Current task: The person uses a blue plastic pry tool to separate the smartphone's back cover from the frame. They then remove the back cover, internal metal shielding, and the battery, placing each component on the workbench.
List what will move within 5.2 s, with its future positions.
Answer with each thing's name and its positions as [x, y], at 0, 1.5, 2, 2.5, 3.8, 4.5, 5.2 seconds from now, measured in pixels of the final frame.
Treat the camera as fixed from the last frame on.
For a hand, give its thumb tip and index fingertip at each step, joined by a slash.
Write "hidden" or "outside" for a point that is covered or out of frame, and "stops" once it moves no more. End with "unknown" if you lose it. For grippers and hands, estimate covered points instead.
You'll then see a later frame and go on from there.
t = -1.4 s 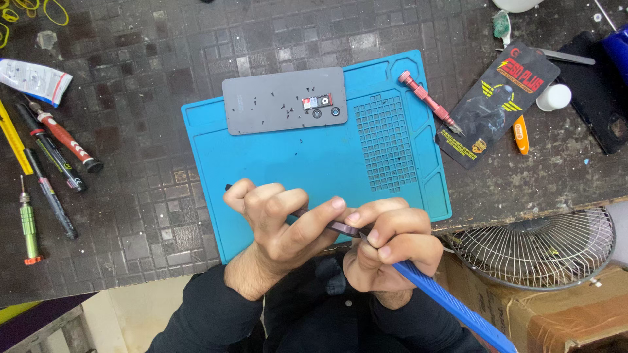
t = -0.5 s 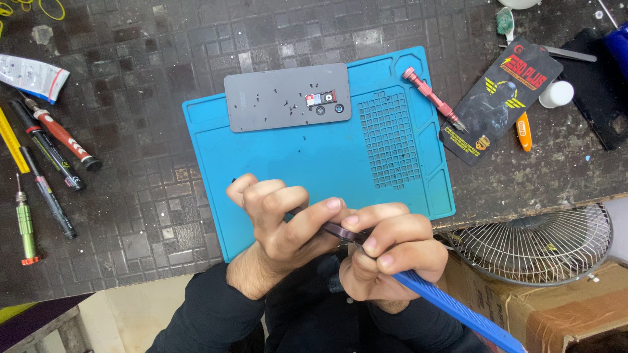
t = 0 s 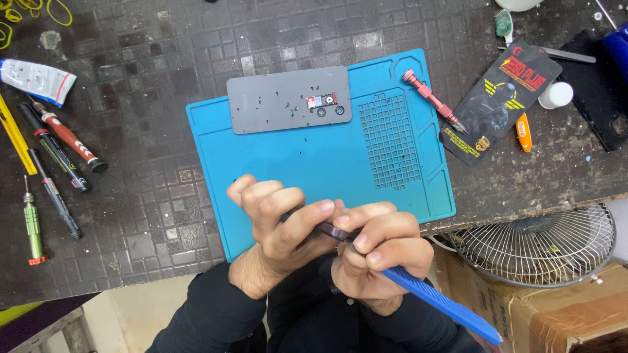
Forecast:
dark smartphone without back cover: [297, 212] [302, 212] [300, 212] [300, 212] [304, 214] [310, 212] [318, 204]
blue utility knife (pry tool): [434, 297] [445, 304] [435, 306] [441, 298] [435, 295] [458, 288] [502, 240]
left hand: [356, 212]/[331, 203] [356, 211]/[335, 203] [359, 214]/[338, 205] [359, 218]/[337, 206] [363, 224]/[339, 209] [343, 195]/[360, 207] [359, 197]/[377, 190]
right hand: [347, 252]/[377, 250] [357, 253]/[387, 247] [346, 251]/[381, 249] [350, 244]/[378, 248] [359, 253]/[383, 252] [366, 238]/[390, 240] [392, 220]/[411, 219]

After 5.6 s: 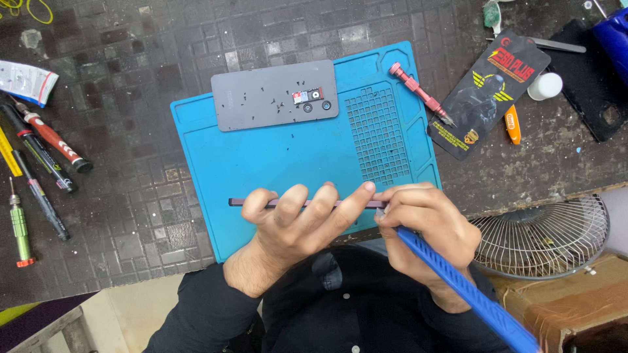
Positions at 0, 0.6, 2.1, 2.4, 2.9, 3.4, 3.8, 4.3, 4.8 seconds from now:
dark smartphone without back cover: [307, 203] [303, 182] [313, 201] [313, 200] [308, 202] stops
blue utility knife (pry tool): [459, 284] [462, 244] [366, 137] stops
left hand: [362, 203]/[368, 182] [352, 199]/[348, 153] [369, 233]/[351, 171] [369, 236]/[352, 169] [370, 248]/[352, 180] [366, 248]/[363, 192] [359, 245]/[368, 200] [352, 209]/[364, 200] [348, 204]/[360, 217]
right hand: [375, 208]/[388, 213] [393, 188]/[407, 188] [370, 217]/[368, 199] [372, 213]/[366, 190] [368, 216]/[365, 204] [371, 223]/[381, 223] [376, 233]/[387, 232] [380, 238]/[382, 232] [384, 249]/[385, 215]

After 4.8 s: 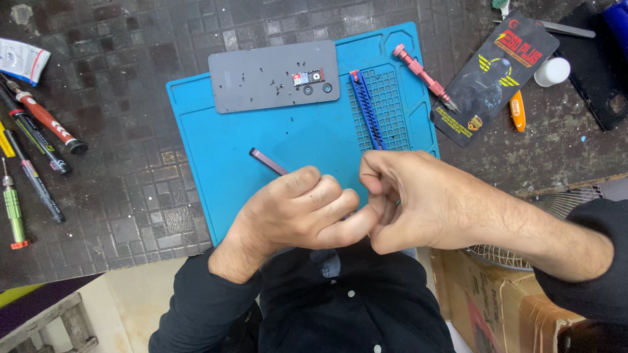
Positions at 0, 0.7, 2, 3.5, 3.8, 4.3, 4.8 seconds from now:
dark smartphone without back cover: [309, 189] [311, 187] [299, 226] [336, 200] [330, 198] stops
blue utility knife (pry tool): [369, 118] [369, 118] [369, 118] [512, 272] [494, 269] [494, 274] [421, 294]
left hand: [349, 190]/[362, 202] [341, 187]/[349, 218] [325, 268]/[328, 182] [400, 210]/[329, 185] [390, 192]/[325, 186] [395, 194]/[325, 185] [375, 184]/[326, 184]
right hand: [386, 236]/[387, 201] [356, 232]/[375, 194] [363, 180]/[381, 177] [383, 223]/[433, 200] [373, 218]/[429, 209] [373, 214]/[430, 209] [352, 228]/[417, 241]

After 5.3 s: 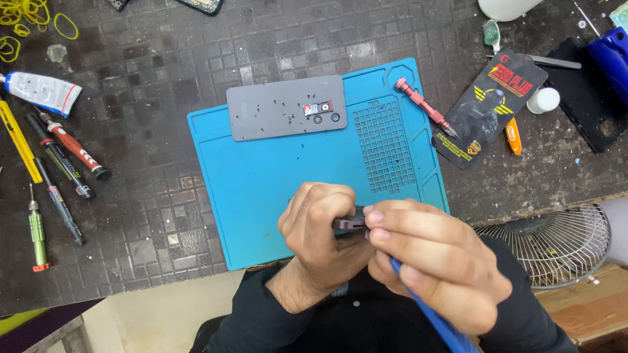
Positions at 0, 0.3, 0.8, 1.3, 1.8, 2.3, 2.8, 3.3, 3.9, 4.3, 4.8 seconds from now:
dark smartphone without back cover: [349, 222] [349, 221] [350, 218] [349, 220] [350, 217] [350, 223] [361, 225] [361, 235] [323, 202] [315, 190] [314, 187]
blue utility knife (pry tool): [432, 314] [418, 324] [447, 304] [434, 309] [448, 308] [480, 306] [508, 325] [445, 120] [413, 115] stops
left hand: [382, 202]/[346, 206] [384, 203]/[345, 204] [385, 200]/[345, 205] [378, 198]/[348, 204] [386, 198]/[344, 203] [404, 214]/[345, 210] [409, 213]/[343, 211] [400, 219]/[347, 218] [357, 225]/[381, 182] [352, 215]/[382, 145] [360, 195]/[384, 160]
right hand: [365, 247]/[412, 258] [359, 247]/[398, 266] [367, 245]/[413, 249] [364, 247]/[410, 259] [363, 244]/[405, 245] [384, 264]/[416, 261] [448, 281]/[509, 286] [408, 169]/[417, 148] [388, 218]/[399, 176] [379, 211]/[377, 187] [379, 207]/[379, 190]

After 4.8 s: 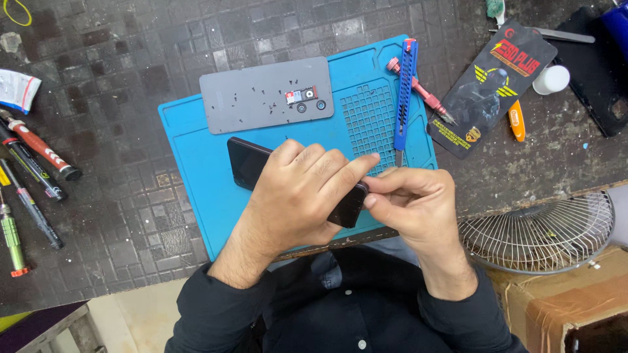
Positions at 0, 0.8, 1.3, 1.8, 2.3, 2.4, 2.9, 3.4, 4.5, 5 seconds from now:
dark smartphone without back cover: [297, 182] [303, 186] [298, 188] [297, 189] [296, 188] [297, 189] [295, 188] [297, 187] [297, 188] [292, 196]
left hand: [346, 190]/[370, 154] [356, 197]/[379, 162] [351, 200]/[368, 145] [356, 208]/[369, 172] [363, 206]/[368, 176] [361, 205]/[368, 175] [370, 217]/[366, 177] [357, 195]/[371, 174] [369, 211]/[367, 182] [357, 217]/[369, 212]
right hand: [368, 200]/[368, 182] [369, 196]/[377, 195] [374, 220]/[377, 189] [367, 211]/[373, 198] [366, 217]/[376, 210] [366, 216]/[380, 210] [363, 224]/[375, 214] [364, 214]/[380, 209] [365, 213]/[375, 206] [347, 243]/[363, 223]

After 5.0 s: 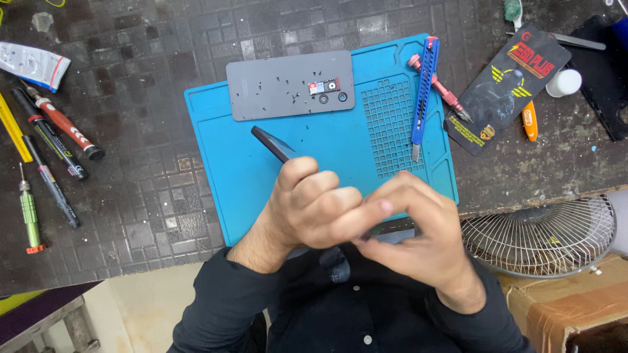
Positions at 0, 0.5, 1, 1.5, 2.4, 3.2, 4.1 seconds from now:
dark smartphone without back cover: [309, 183] [325, 189] [324, 178] [321, 180] [329, 171] [299, 186] [321, 181]
left hand: [373, 206]/[388, 200] [321, 154]/[242, 174] [327, 148]/[236, 157] [355, 166]/[238, 100] [330, 199]/[269, 73] [312, 193]/[269, 124] [362, 231]/[315, 158]
right hand: [360, 234]/[377, 213] [363, 253]/[367, 262] [366, 243]/[370, 248] [362, 237]/[371, 241] [348, 218]/[383, 220] [403, 164]/[428, 137] [359, 212]/[356, 188]

